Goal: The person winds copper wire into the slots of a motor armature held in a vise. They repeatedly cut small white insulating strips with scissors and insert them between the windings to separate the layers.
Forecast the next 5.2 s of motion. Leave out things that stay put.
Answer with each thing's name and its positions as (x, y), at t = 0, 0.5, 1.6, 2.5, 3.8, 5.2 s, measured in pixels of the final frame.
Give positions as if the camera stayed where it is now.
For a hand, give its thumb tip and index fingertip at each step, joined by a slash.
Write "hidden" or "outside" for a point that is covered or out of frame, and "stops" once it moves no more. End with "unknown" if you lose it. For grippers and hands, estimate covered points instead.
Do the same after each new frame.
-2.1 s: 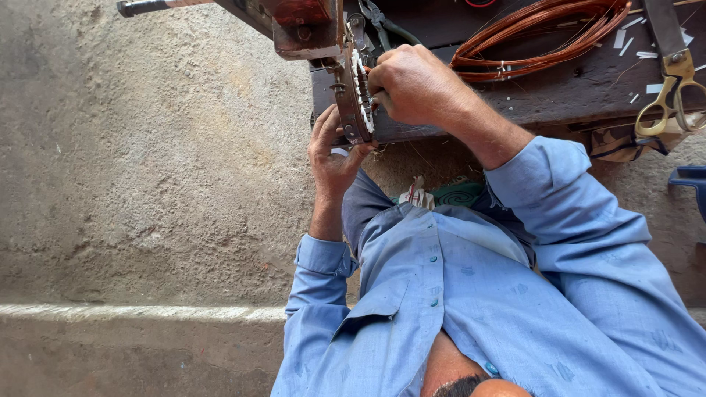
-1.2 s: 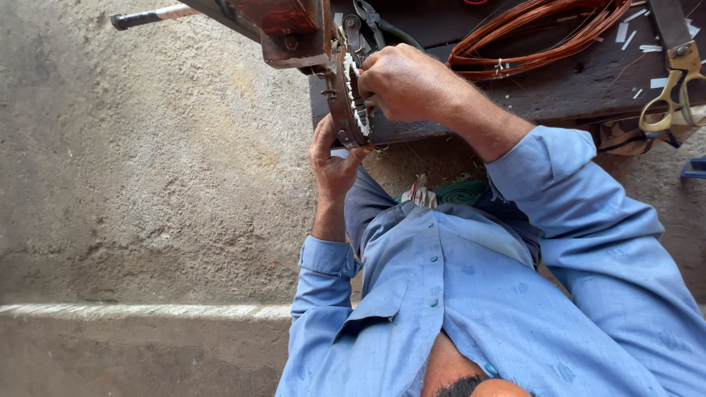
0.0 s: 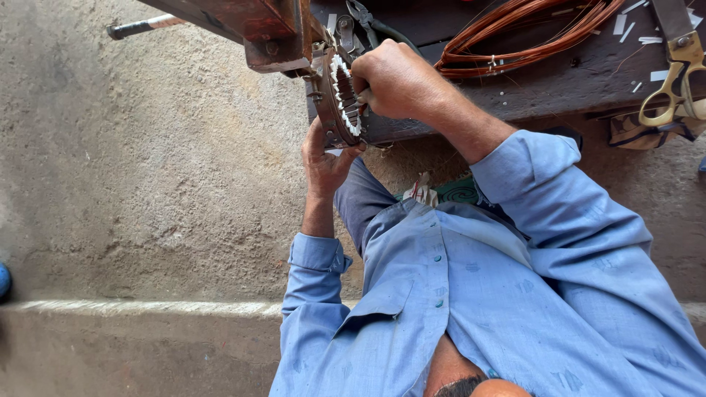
left hand: (367, 146)/(336, 108) (369, 145)/(339, 109) (365, 145)/(348, 112) (367, 139)/(351, 111) (357, 153)/(345, 103) (353, 104)/(349, 91)
right hand: (369, 92)/(360, 90) (362, 100)/(361, 96) (385, 99)/(365, 101) (376, 100)/(367, 90) (361, 104)/(359, 82) (358, 102)/(355, 90)

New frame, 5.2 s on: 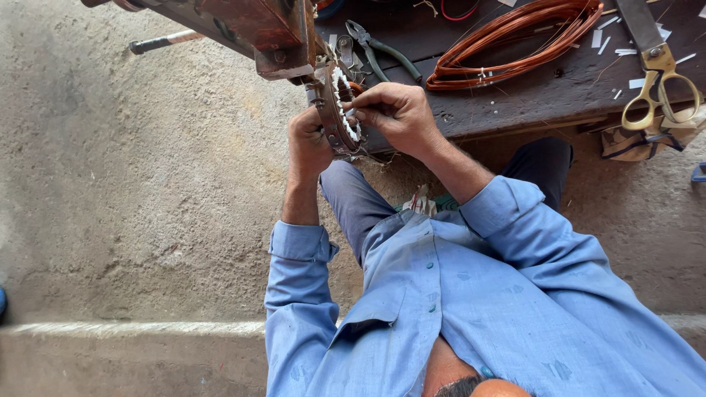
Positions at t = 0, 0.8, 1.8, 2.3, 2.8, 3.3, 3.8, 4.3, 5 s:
small white insulating strip: (349, 112) (363, 109) (360, 126) (362, 126) (355, 129) (351, 133) (345, 141) (349, 128) (348, 121)
left hand: (352, 118)/(349, 106) (324, 119)/(323, 111) (325, 155)/(327, 140) (330, 166)/(323, 146) (326, 162)/(329, 154) (342, 159)/(337, 141) (334, 150)/(332, 139) (335, 144)/(330, 128) (324, 137)/(332, 123)
right hand: (357, 115)/(355, 105) (372, 112)/(369, 104) (367, 125)/(366, 121) (368, 125)/(363, 116) (360, 129)/(357, 119) (356, 131)/(355, 122) (351, 132)/(355, 121) (375, 129)/(358, 121) (372, 121)/(356, 115)

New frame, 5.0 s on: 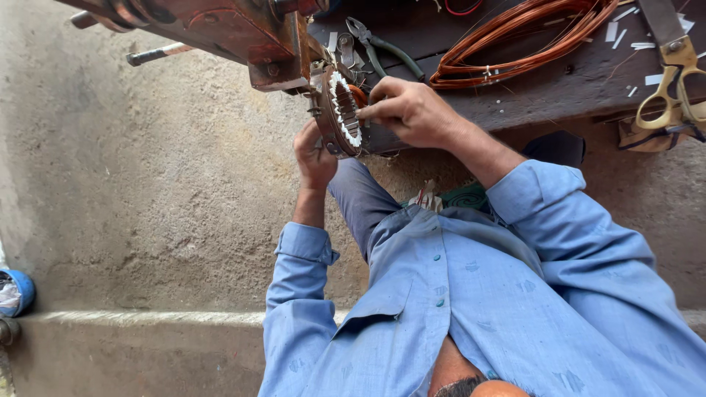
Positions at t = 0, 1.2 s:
left hand: (329, 136)/(337, 121) (342, 91)/(360, 90)
right hand: (376, 120)/(361, 115) (389, 84)/(387, 77)

